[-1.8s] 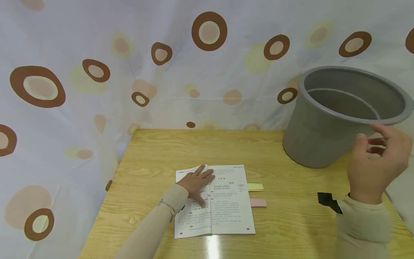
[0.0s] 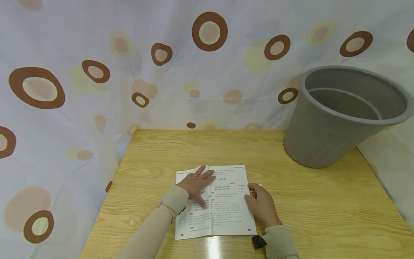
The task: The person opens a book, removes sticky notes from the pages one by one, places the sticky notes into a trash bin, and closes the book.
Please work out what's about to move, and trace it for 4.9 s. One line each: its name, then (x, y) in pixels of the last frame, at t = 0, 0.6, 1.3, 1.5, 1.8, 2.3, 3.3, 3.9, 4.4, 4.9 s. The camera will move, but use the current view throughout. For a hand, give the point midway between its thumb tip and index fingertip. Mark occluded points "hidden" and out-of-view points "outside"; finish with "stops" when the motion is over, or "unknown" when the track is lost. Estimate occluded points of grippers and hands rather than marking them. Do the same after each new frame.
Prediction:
right hand: (250, 187) (249, 186) (247, 185) (241, 188) (226, 194) (208, 211) (200, 222) (201, 223) stops

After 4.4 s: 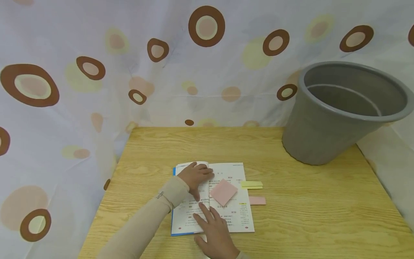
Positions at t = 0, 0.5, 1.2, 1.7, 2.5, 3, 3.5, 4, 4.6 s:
right hand: (199, 221) (199, 224) (199, 226) (210, 210) (263, 172) (263, 176) (259, 179) stops

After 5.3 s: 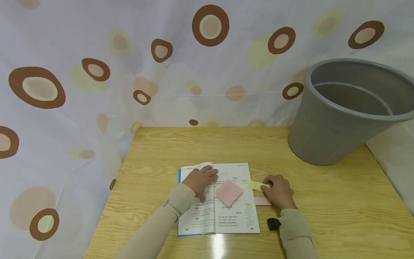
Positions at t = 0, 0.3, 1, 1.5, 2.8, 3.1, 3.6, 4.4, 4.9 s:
yellow sticky note strip: (257, 186) (257, 184) (270, 162) (331, 116) (358, 96) hidden hidden hidden hidden
right hand: (265, 183) (267, 183) (280, 166) (344, 123) (377, 96) (376, 97) (372, 98) (306, 131) (264, 160)

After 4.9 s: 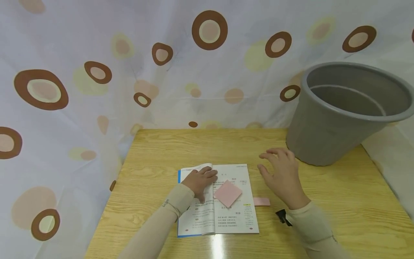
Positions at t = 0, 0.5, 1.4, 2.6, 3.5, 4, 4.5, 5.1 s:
pink square sticky note: (228, 194) (226, 194) (223, 194) (236, 180) (336, 108) (359, 95) (362, 93) hidden
right hand: (262, 160) (232, 187) (228, 191) (242, 176) (336, 107) (366, 93) (372, 91) (365, 95)

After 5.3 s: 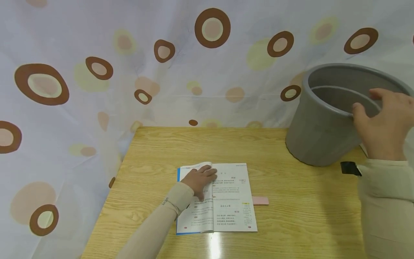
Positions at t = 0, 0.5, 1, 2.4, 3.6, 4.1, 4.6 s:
right hand: (366, 95) (356, 103) (323, 137) (253, 197) (248, 193) (220, 194) (204, 213)

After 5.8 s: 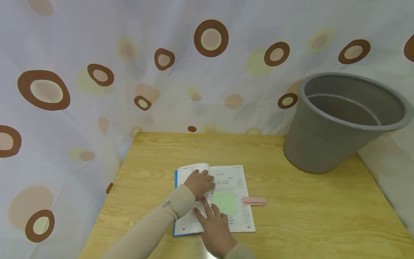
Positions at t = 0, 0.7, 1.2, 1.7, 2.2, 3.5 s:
right hand: (203, 217) (205, 216) (200, 220) (199, 221) (204, 220) (222, 210)

